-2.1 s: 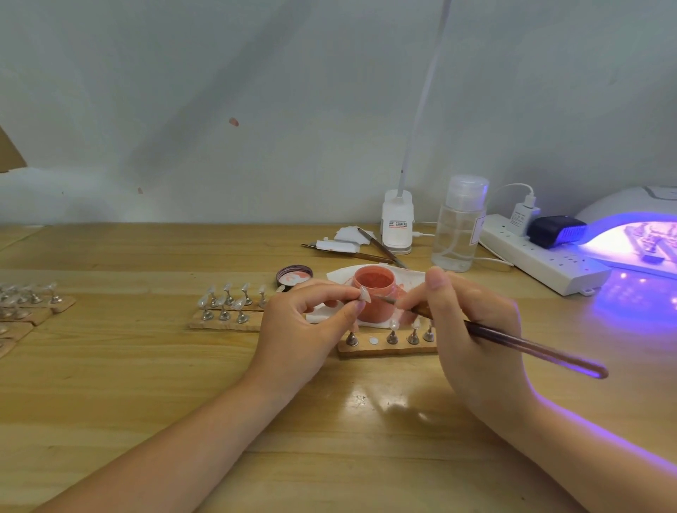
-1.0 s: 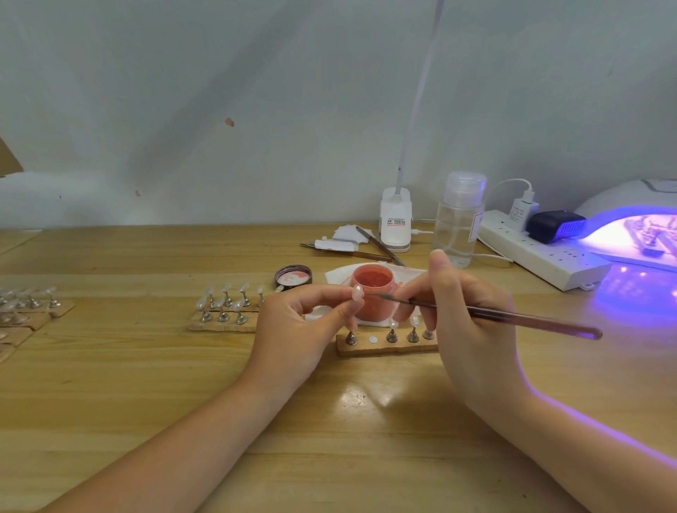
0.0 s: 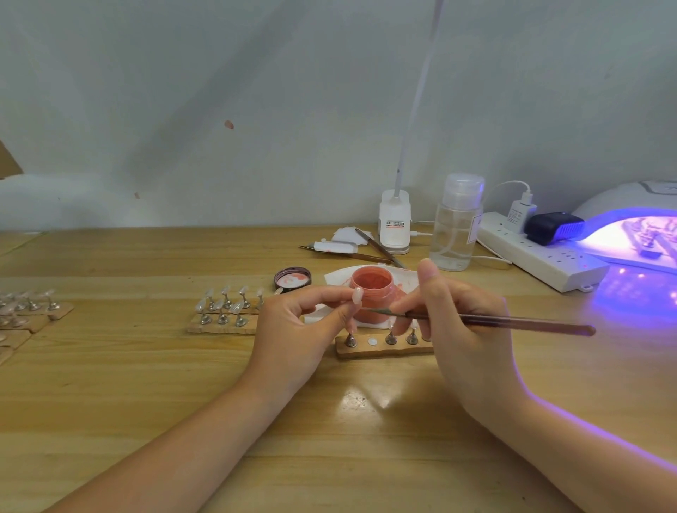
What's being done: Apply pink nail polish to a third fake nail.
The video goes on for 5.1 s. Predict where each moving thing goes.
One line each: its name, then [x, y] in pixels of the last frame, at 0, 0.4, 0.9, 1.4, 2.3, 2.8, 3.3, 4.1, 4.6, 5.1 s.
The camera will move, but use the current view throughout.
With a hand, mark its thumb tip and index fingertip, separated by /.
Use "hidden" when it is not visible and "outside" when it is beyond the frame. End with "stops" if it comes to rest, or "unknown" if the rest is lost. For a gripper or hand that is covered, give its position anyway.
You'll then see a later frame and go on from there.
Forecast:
brown-handled nail brush: [479, 319] [479, 315] [482, 317] [474, 318] [464, 329] [486, 321] [488, 317] [475, 319] [481, 281] [434, 211]
right hand: [422, 268]/[387, 302] [422, 257]/[391, 295] [422, 264]/[391, 312] [411, 265]/[386, 312] [411, 277]/[389, 319] [449, 262]/[402, 313] [443, 259]/[406, 319] [431, 256]/[396, 316] [444, 240]/[438, 266] [388, 193]/[418, 228]

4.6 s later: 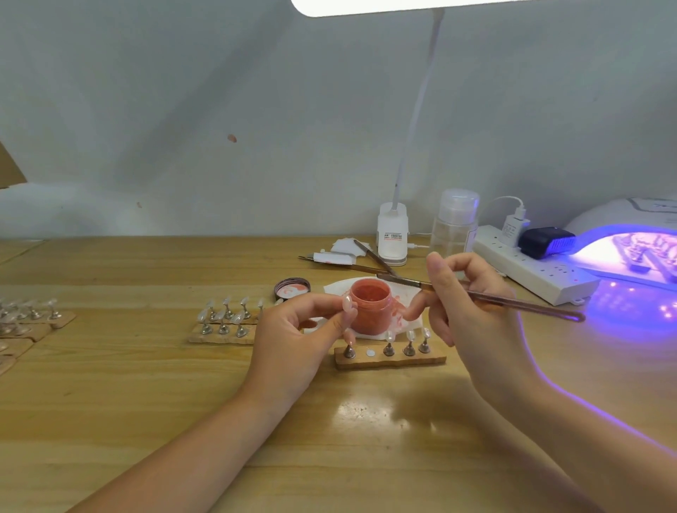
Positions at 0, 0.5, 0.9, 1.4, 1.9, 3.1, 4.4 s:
brown-handled nail brush: [475, 296] [430, 228] [393, 254] [426, 234] [456, 238] [461, 317] [475, 346]
right hand: [439, 257]/[434, 281] [386, 209]/[415, 243] [347, 251]/[385, 269] [386, 211]/[409, 247] [427, 213]/[433, 244] [410, 287]/[400, 279] [438, 286]/[398, 320]

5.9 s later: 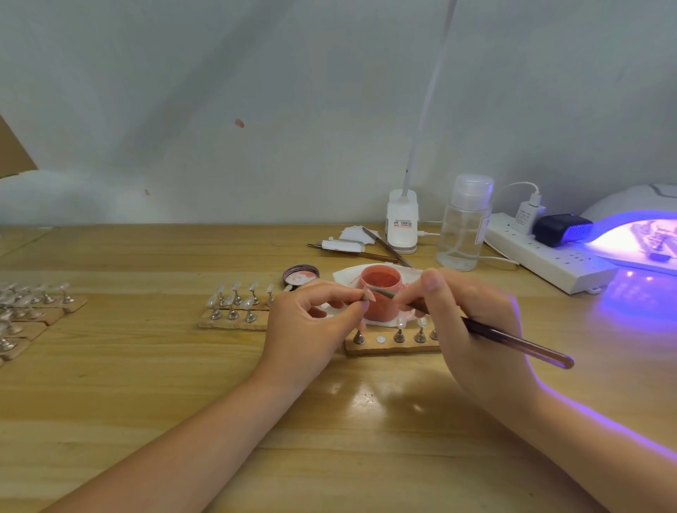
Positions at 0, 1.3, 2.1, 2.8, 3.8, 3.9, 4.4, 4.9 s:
brown-handled nail brush: [471, 325] [491, 309] [486, 312] [475, 316] [514, 296] [514, 297] [512, 296] [509, 294]
fake nail on metal stand: [367, 296] [365, 294] [362, 293] [368, 294] [387, 312] [387, 314] [383, 326] [379, 329]
left hand: [365, 302]/[374, 298] [374, 298]/[377, 294] [374, 296]/[374, 293] [367, 300]/[374, 294] [395, 316]/[395, 315] [395, 321]/[395, 320] [396, 331]/[384, 307] [403, 343]/[385, 302]
right hand: [430, 268]/[393, 298] [463, 247]/[415, 295] [453, 252]/[409, 295] [421, 257]/[398, 294] [493, 247]/[451, 278] [495, 246]/[453, 279] [506, 241]/[451, 262] [493, 241]/[448, 242]

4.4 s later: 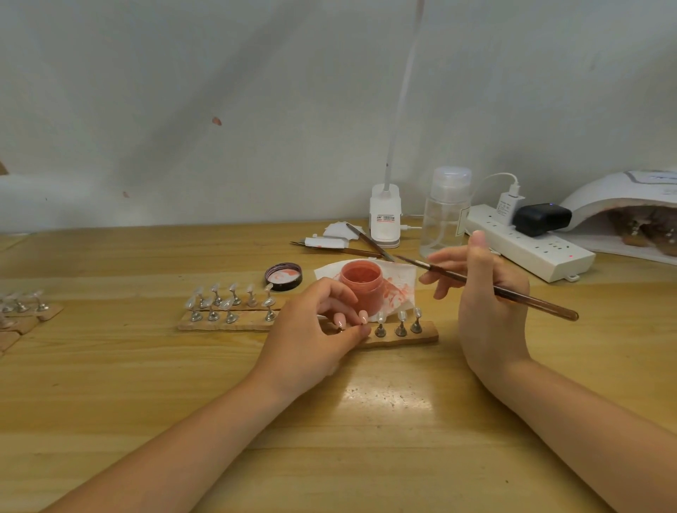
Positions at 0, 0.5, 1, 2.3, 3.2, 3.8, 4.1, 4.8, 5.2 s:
brown-handled nail brush: [487, 286] [481, 284] [433, 308] [431, 311] [454, 208] [371, 233] [401, 209] [447, 221] [446, 245]
fake nail on metal stand: [380, 326] [380, 326] [380, 326] [381, 305] [349, 285] stops
left hand: [376, 326]/[363, 302] [383, 337]/[364, 297] [380, 343]/[364, 303] [397, 333]/[385, 302] [351, 293]/[359, 281] [348, 293]/[358, 282] stops
right hand: [479, 232]/[427, 254] [463, 232]/[422, 234] [371, 311]/[390, 295] [371, 309]/[389, 288] [433, 168]/[383, 209] [325, 230]/[367, 248] [361, 186]/[390, 222] [417, 192]/[425, 225] [439, 207]/[411, 214]

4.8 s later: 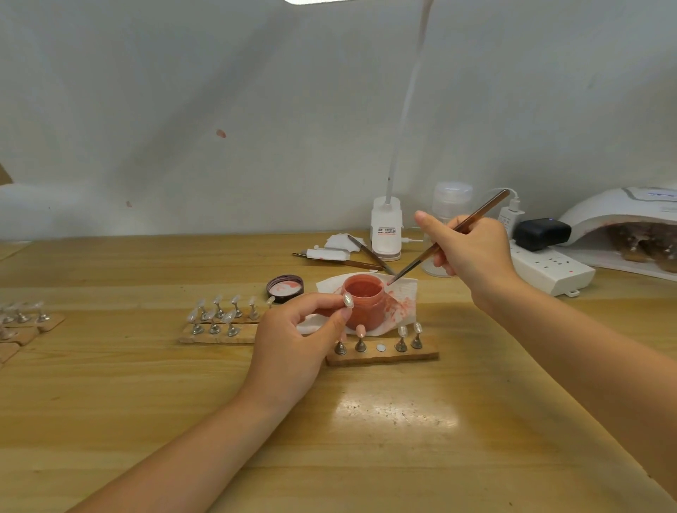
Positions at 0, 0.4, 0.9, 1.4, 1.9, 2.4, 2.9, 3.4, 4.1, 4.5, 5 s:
brown-handled nail brush: [449, 237] [449, 263] [462, 297] [451, 317] [461, 318] [454, 323] [454, 319] [461, 321] [446, 320] [465, 316] [451, 317]
right hand: [419, 207]/[427, 240] [441, 225]/[414, 231] [417, 258]/[387, 274] [394, 279]/[371, 281] [409, 272]/[379, 299] [401, 276]/[372, 302] [408, 273]/[374, 297] [410, 272]/[377, 303] [396, 275]/[369, 298] [411, 264]/[379, 306] [396, 266]/[372, 296]

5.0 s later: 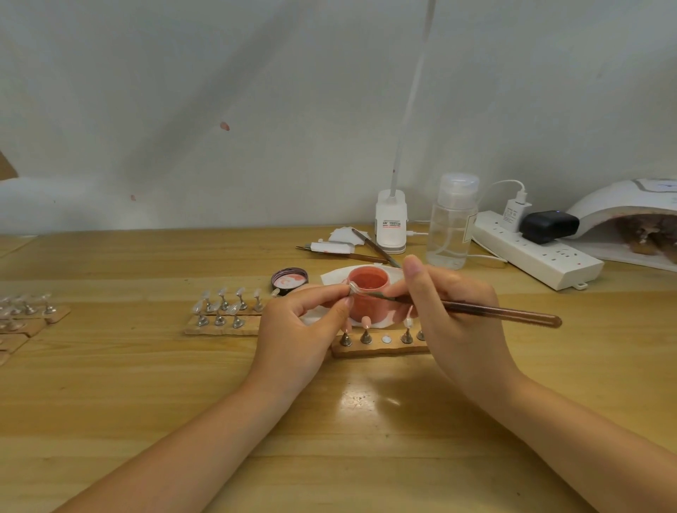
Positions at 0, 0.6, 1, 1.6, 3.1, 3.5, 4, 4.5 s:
brown-handled nail brush: [459, 307] [462, 310] [470, 307] [470, 310] [473, 302] [461, 297] [471, 295] [469, 298]
right hand: [404, 256]/[379, 286] [401, 263]/[377, 289] [411, 257]/[385, 289] [408, 255]/[382, 286] [408, 250]/[385, 287] [413, 251]/[379, 283] [425, 244]/[388, 277] [427, 248]/[387, 285]

